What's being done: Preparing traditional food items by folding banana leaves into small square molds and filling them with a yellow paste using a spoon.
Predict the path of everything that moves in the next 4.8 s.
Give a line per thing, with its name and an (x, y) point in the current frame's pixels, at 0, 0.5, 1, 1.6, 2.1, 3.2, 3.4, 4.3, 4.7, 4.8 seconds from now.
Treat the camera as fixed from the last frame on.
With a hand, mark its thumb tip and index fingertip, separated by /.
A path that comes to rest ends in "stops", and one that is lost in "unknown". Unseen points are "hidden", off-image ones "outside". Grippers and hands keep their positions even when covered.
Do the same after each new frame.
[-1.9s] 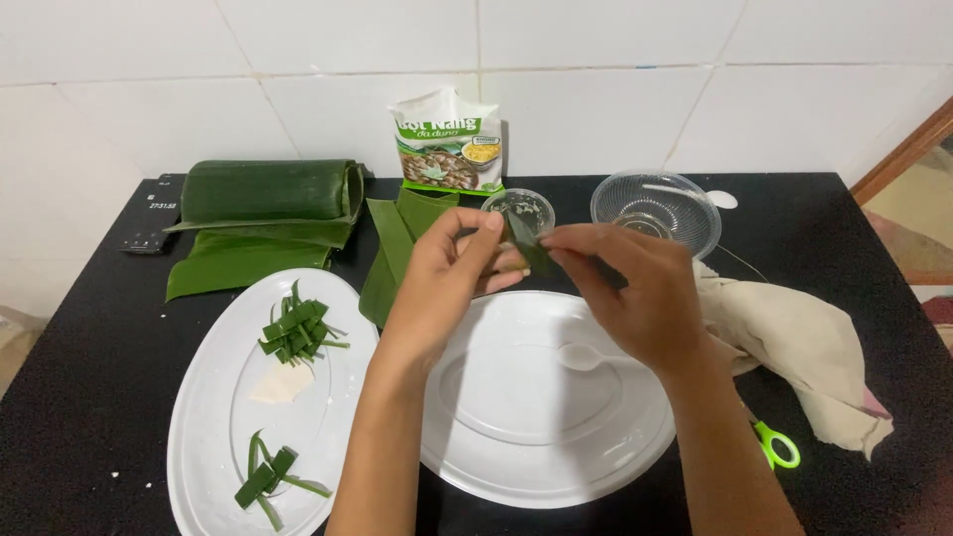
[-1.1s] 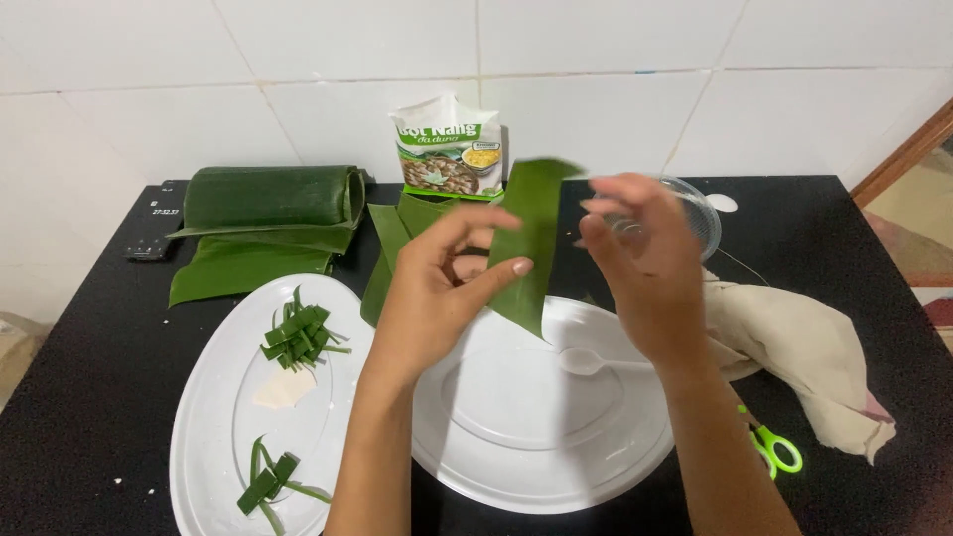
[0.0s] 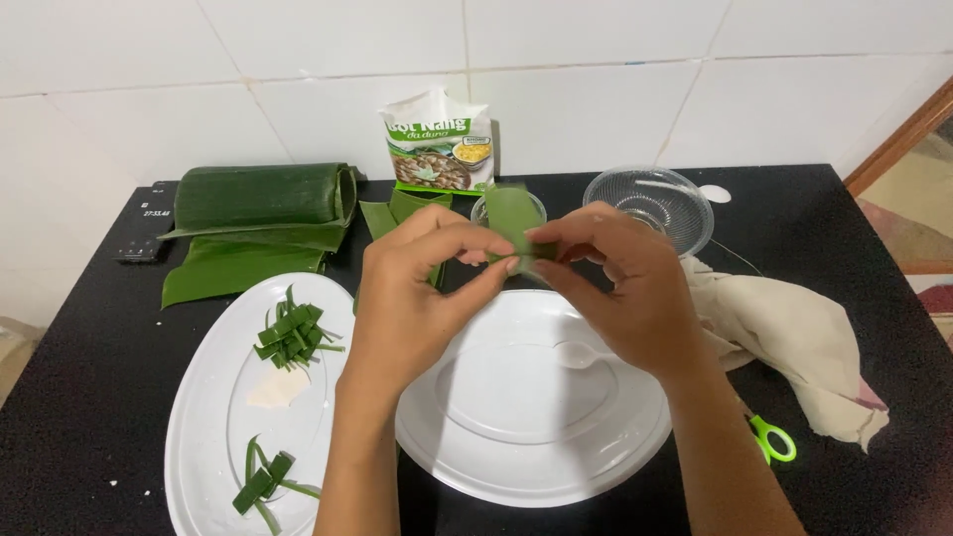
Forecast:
banana leaf strip: (517, 231) (525, 271) (521, 302) (528, 282) (538, 329) (525, 284) (526, 280) (511, 311) (510, 301) (510, 296)
left hand: (508, 268)/(511, 250) (513, 277)/(516, 266) (513, 256)/(511, 271) (518, 293)/(515, 240) (493, 257)/(504, 259) (519, 271)/(521, 254) (517, 273)/(520, 261) (511, 264)/(513, 265) (509, 260)/(512, 247) (514, 259)/(515, 247)
right hand: (548, 266)/(533, 230) (536, 269)/(531, 262) (544, 264)/(542, 261) (569, 229)/(563, 239) (546, 269)/(539, 239) (543, 260)/(531, 245) (542, 266)/(533, 252) (538, 273)/(540, 270) (550, 267)/(544, 247) (548, 269)/(542, 247)

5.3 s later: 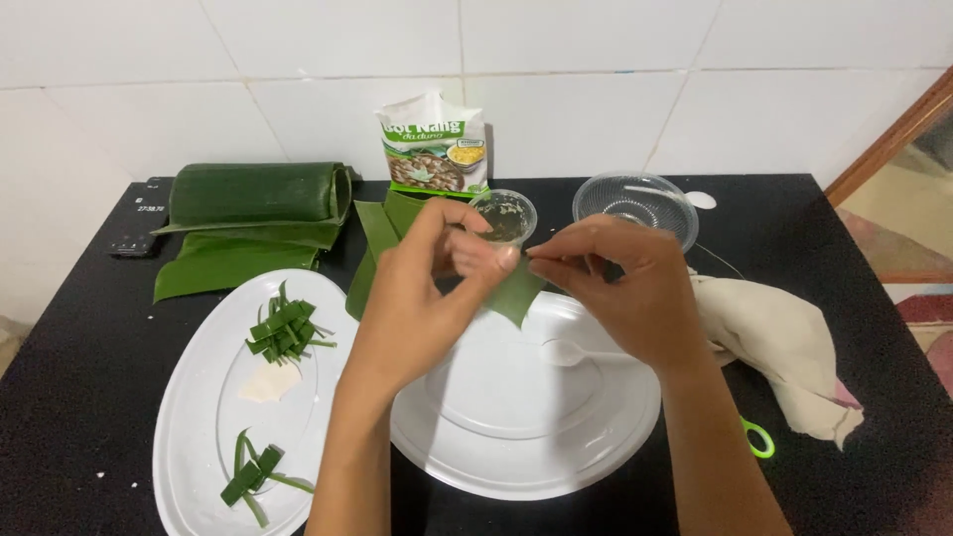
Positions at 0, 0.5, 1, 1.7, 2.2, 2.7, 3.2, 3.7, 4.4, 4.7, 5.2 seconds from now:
banana leaf strip: (515, 289) (483, 432) (455, 475) outside outside outside stops
green-handled scissors: (755, 435) (755, 435) (752, 440) outside outside outside outside outside outside outside outside
left hand: (511, 261)/(491, 238) (488, 397)/(503, 377) (469, 448)/(485, 416) outside/(506, 481) outside/(530, 532) outside outside/(538, 535) outside/(534, 534) outside outside outside
right hand: (537, 269)/(535, 255) (715, 417)/(720, 400) (774, 463)/(772, 420) outside/(567, 533) outside outside outside outside outside outside outside

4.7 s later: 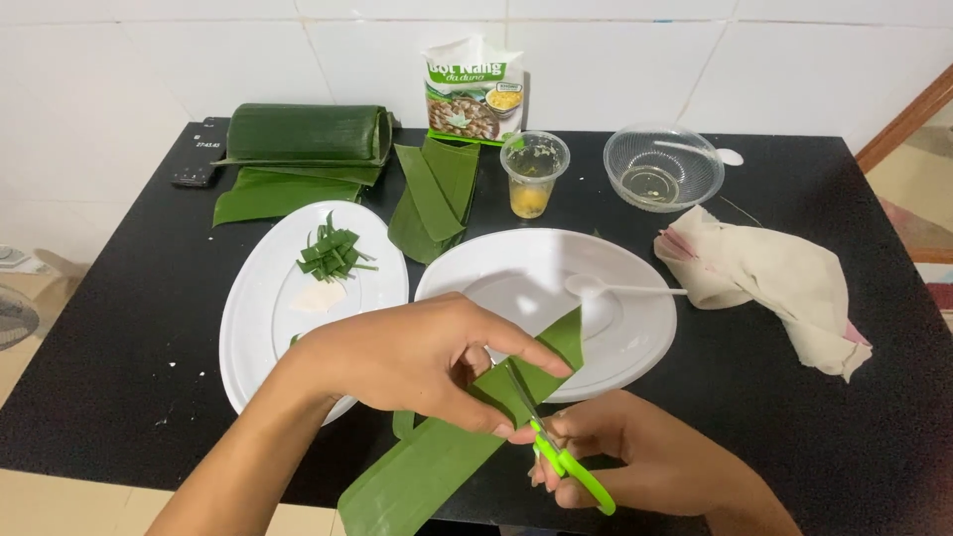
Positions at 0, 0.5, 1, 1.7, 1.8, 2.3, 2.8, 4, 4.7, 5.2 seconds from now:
banana leaf strip: (462, 432) (465, 435) (468, 438) (469, 443) (469, 443) (459, 422) (450, 379) (502, 381) (529, 398) (523, 397)
green-handled scissors: (545, 441) (547, 441) (548, 440) (549, 441) (549, 441) (547, 433) (601, 415) (605, 459) (562, 461) (554, 459)
left hand: (510, 441)/(570, 382) (517, 440)/(574, 385) (515, 442)/(576, 386) (518, 447)/(577, 391) (518, 447)/(576, 391) (507, 411)/(567, 354) (483, 349)/(495, 299) (505, 432)/(545, 363) (520, 444)/(582, 377) (517, 443)/(578, 378)
right hand: (552, 499)/(557, 484) (549, 496)/(541, 486) (547, 491)/(544, 490) (547, 492)/(543, 486) (546, 489)/(543, 484) (548, 486)/(527, 456) (596, 453)/(569, 424) (616, 517)/(560, 450) (575, 519)/(513, 470) (567, 518)/(517, 462)

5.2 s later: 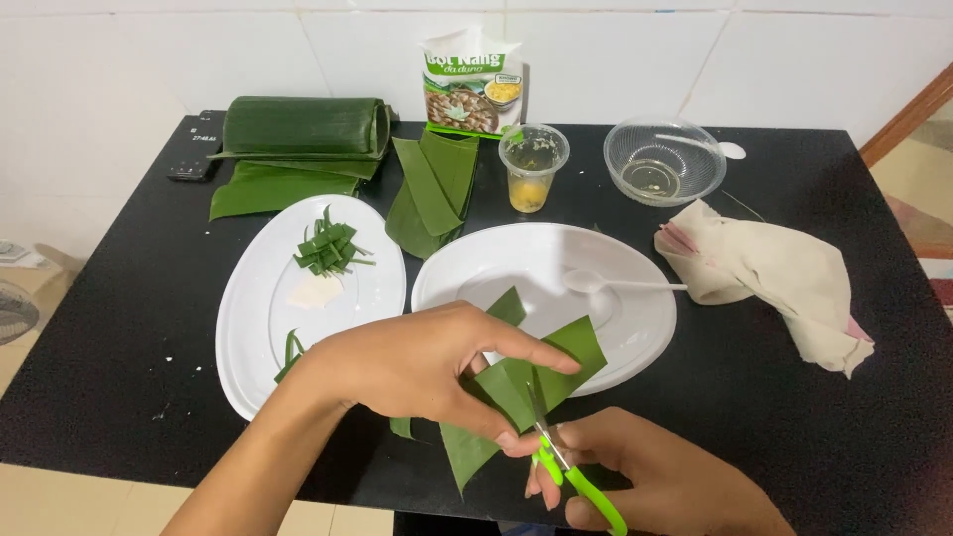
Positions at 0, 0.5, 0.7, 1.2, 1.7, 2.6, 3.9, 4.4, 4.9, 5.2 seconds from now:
banana leaf strip: (520, 392) (520, 393) (523, 393) (529, 395) (533, 396) (534, 394) (502, 297) (551, 276) (547, 279) (550, 295)
green-handled scissors: (551, 454) (550, 452) (551, 452) (551, 452) (552, 451) (553, 446) (767, 378) stops
white plastic spoon: (616, 283) (616, 283) (616, 283) (616, 283) (616, 283) (616, 283) (608, 285) (678, 191) (674, 171) (622, 223)
left hand: (513, 438)/(575, 372) (516, 447)/(575, 375) (523, 451)/(581, 377) (522, 456)/(585, 377) (524, 459)/(587, 380) (522, 454)/(581, 373) (505, 275)/(495, 261) (542, 281)/(541, 257) (534, 284)/(529, 268) (532, 291)/(538, 279)
right hand: (563, 513)/(514, 457) (554, 508)/(507, 456) (550, 500)/(512, 464) (543, 497)/(553, 506) (545, 499)/(559, 504) (541, 495)/(551, 495) (630, 302)/(625, 281) (690, 196)/(690, 190) (697, 174)/(687, 166) (651, 220)/(635, 222)

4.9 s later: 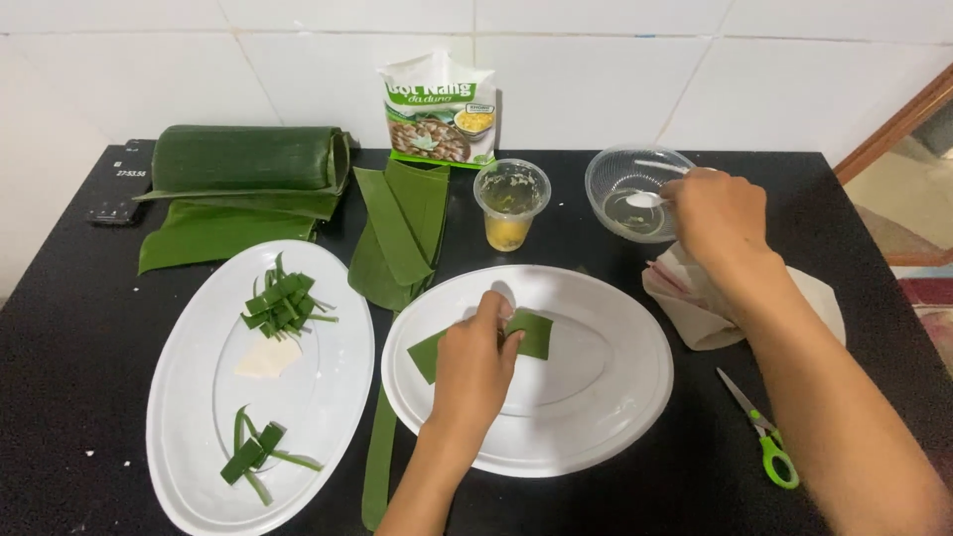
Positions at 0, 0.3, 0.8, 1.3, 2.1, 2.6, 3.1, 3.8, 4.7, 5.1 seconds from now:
banana leaf strip: (529, 333) (532, 349) (539, 353) stops
white plastic spoon: (654, 199) (606, 265) (565, 340) (570, 331) (561, 340) (517, 319) (286, 357) (275, 360) (294, 343) (288, 350)
left hand: (515, 339)/(509, 321) (513, 345)/(519, 331) (517, 357)/(521, 335) (516, 359)/(521, 334) (515, 358)/(522, 333) (468, 360)/(470, 340) (267, 408)/(253, 394) (265, 405)/(244, 397) stops
right hand: (681, 209)/(670, 200) (640, 270)/(622, 269) (588, 342)/(581, 341) (594, 341)/(590, 344) (584, 341)/(583, 345) (540, 331)/(523, 316) (321, 341)/(312, 350) (305, 347)/(303, 352) (342, 335)/(331, 341) (333, 343)/(328, 356)

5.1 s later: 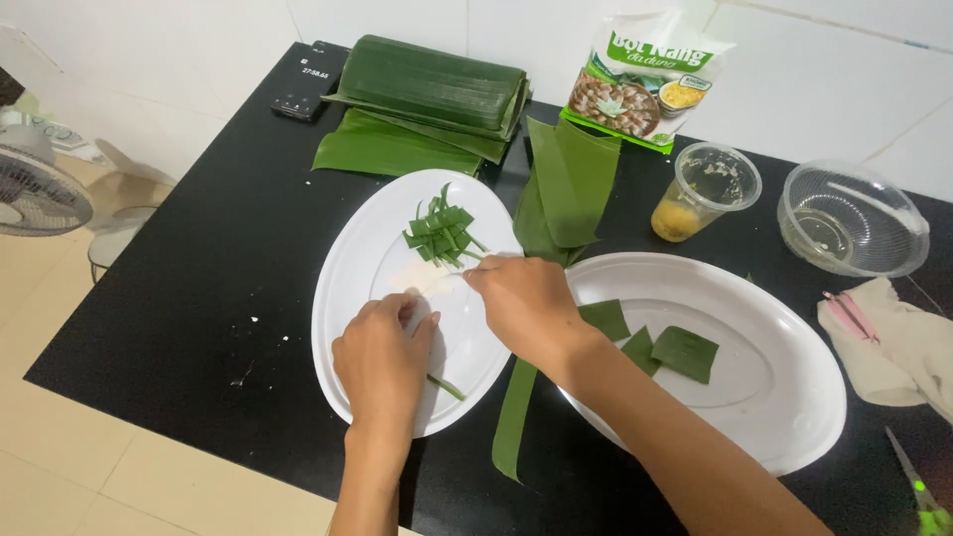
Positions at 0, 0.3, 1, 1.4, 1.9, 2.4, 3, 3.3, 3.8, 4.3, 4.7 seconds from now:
white plastic spoon: (450, 277) (442, 293) (692, 299) (747, 338) (760, 336) (782, 349) (789, 346) (775, 343) (777, 356) stops
small piece of white dough: hidden (422, 297) (556, 302) (728, 316) (746, 340) (747, 326) (757, 315) (754, 336) (748, 331) (748, 341) (746, 330)
left hand: (426, 323)/(406, 306) (427, 320)/(405, 302) (561, 310)/(558, 296) (728, 322)/(723, 299) (765, 361)/(740, 322) (755, 335)/(746, 321) (759, 337)/(739, 304) (773, 357)/(738, 309) (771, 364)/(729, 304) (774, 368)/(735, 307) (760, 353)/(734, 304)
right hand: (492, 283)/(479, 294) (471, 300)/(466, 315) (710, 308)/(702, 296) (724, 343)/(736, 309) (743, 359)/(741, 340) (752, 336)/(754, 327) (756, 348)/(771, 318) (749, 352)/(752, 337) (743, 353)/(744, 346) (740, 351)/(744, 341) (743, 355)/(746, 336)

